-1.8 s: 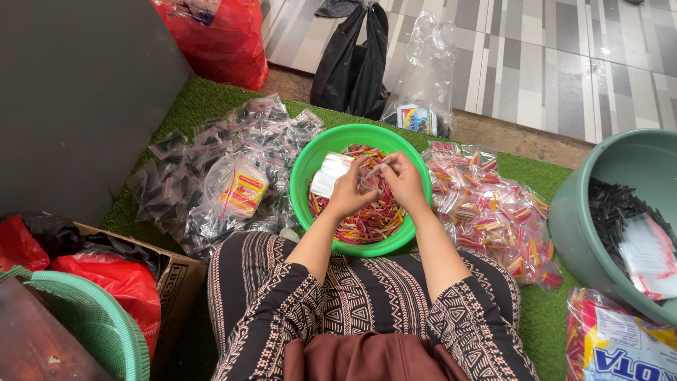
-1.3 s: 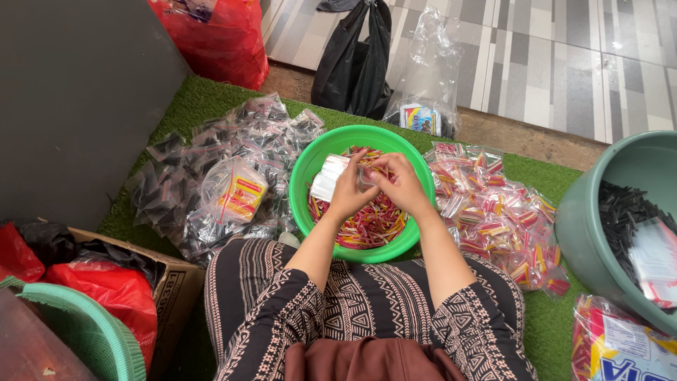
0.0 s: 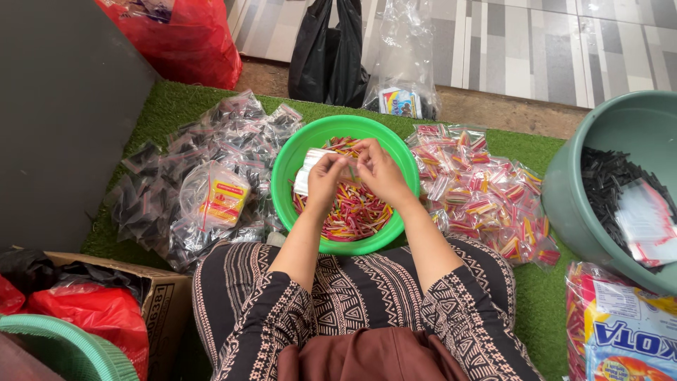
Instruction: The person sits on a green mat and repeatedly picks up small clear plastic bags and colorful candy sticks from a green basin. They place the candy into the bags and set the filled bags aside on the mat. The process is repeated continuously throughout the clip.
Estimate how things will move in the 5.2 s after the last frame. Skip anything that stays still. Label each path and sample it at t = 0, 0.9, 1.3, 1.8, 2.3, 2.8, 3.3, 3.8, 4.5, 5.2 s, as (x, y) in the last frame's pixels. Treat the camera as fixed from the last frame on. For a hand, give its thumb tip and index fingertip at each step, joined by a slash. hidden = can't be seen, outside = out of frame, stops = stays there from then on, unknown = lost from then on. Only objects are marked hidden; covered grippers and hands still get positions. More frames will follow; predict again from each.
small clear zip bag: hidden (321, 160) (355, 173) (352, 194) (355, 191) (357, 191) (365, 179) (348, 194) (336, 170) (336, 177)
left hand: (342, 162)/(345, 161) (326, 162)/(323, 165) (337, 151)/(345, 156) (336, 155)/(329, 150) (359, 174)/(360, 180) (362, 179)/(362, 179) (375, 183)/(374, 180) (342, 167)/(331, 158) (346, 164)/(336, 157) (348, 178)/(335, 165)
right hand: (359, 167)/(359, 149) (409, 170)/(415, 152) (369, 170)/(365, 169) (367, 170)/(369, 173) (360, 179)/(363, 179) (374, 165)/(377, 165) (379, 171)/(373, 158) (358, 186)/(362, 167) (367, 195)/(365, 189) (375, 205)/(372, 196)

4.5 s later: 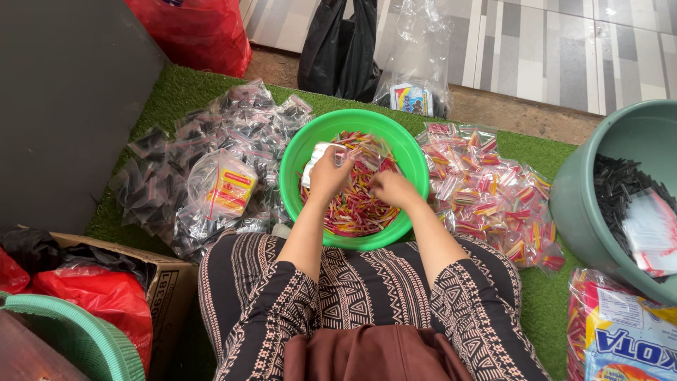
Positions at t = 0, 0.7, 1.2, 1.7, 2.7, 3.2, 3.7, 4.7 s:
small clear zip bag: (343, 165) (343, 172) (347, 185) (356, 190) (329, 180) (346, 179) (354, 180) (358, 184)
left hand: (353, 159)/(342, 152) (355, 174)/(342, 160) (360, 192)/(351, 175) (369, 201)/(360, 177) (344, 187)/(332, 166) (359, 186)/(346, 166) (366, 189)/(354, 166) (366, 192)/(354, 172)
right hand: (372, 192)/(370, 185) (380, 201)/(377, 193) (395, 162)/(394, 162) (371, 176)/(369, 175) (352, 197)/(350, 200) (382, 176)/(381, 172) (372, 169)/(369, 160) (371, 178)/(363, 171)

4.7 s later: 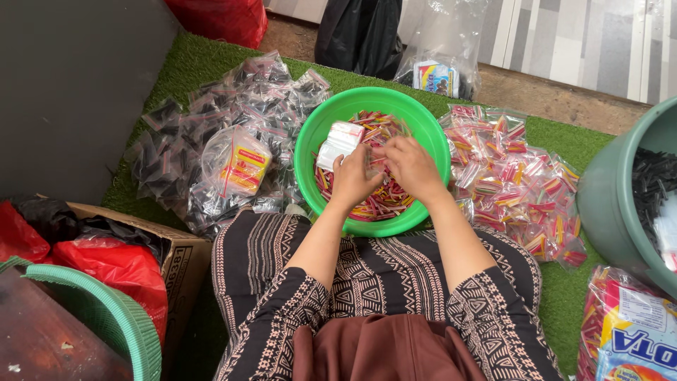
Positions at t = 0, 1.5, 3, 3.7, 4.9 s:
small clear zip bag: (373, 166) (353, 146) (339, 141) (348, 142) (375, 155)
left hand: (381, 174)/(370, 153) (371, 149)/(347, 123) (357, 141)/(329, 114) (365, 146)/(339, 115) (381, 156)/(370, 139)
right hand: (388, 160)/(379, 152) (372, 186)/(366, 172) (350, 209)/(339, 202) (359, 218)/(358, 214) (390, 152)/(390, 150)

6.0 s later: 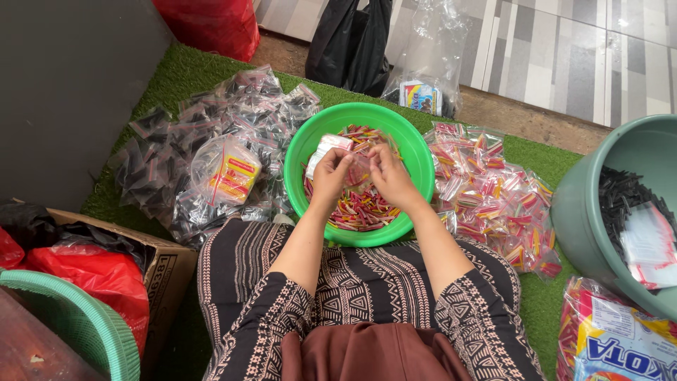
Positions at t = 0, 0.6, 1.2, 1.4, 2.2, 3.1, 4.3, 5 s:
small clear zip bag: (360, 167) (475, 167) hidden hidden hidden hidden hidden hidden
small clear zip bag: (384, 143) (384, 143) (384, 145) (379, 152) (363, 178) (367, 176) (357, 166) (365, 170)
left hand: (351, 156)/(352, 157) (334, 178)/(331, 158) (349, 176)/(343, 161) (364, 173)/(352, 159) (366, 166)/(363, 173) (370, 173)/(372, 174) (367, 167)/(352, 149) (378, 184)/(362, 158)
right hand: (372, 165)/(372, 155) (473, 170)/(479, 153) (381, 166)/(378, 154) (390, 149)/(389, 142) (367, 180)/(367, 171) (376, 165)/(377, 165) (394, 172)/(384, 168) (386, 154)/(389, 144)

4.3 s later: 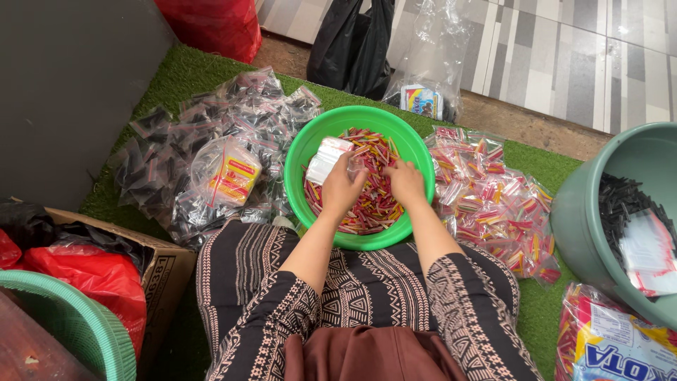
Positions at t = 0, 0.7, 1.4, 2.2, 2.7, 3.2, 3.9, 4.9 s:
small clear zip bag: (358, 169) (366, 174) stops
left hand: (367, 170)/(353, 152) (378, 187)/(362, 161) (378, 185)/(362, 157) (382, 193)/(366, 157) (382, 188)/(364, 154) stops
right hand: (394, 175)/(384, 171) (386, 158)/(389, 147) (404, 172)/(402, 162) (388, 156)/(386, 151) (400, 167)/(403, 158) (404, 177)/(398, 170) (385, 164)/(383, 159) (373, 168)/(375, 162)

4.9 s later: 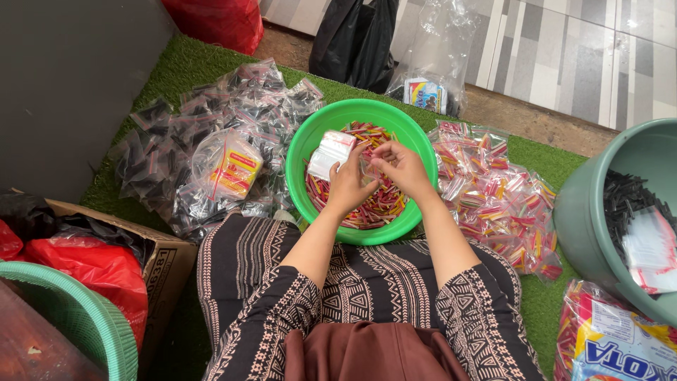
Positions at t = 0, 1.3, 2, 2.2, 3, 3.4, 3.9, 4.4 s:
small clear zip bag: (369, 167) (370, 168) (360, 159) (358, 158) (365, 161) (372, 163) (371, 164) (367, 160)
left hand: (379, 184)/(363, 147) (379, 184)/(363, 146) (375, 168)/(350, 134) (373, 166)/(345, 131) (379, 173)/(354, 133) (364, 154)/(367, 152) (367, 157)/(367, 155) (360, 154)/(364, 155)
right hand: (376, 163)/(377, 156) (390, 167)/(383, 163) (373, 172)/(372, 161) (348, 192)/(347, 177) (372, 157)/(373, 148) (386, 157)/(385, 152) (380, 157)/(377, 144) (377, 162)/(375, 145)

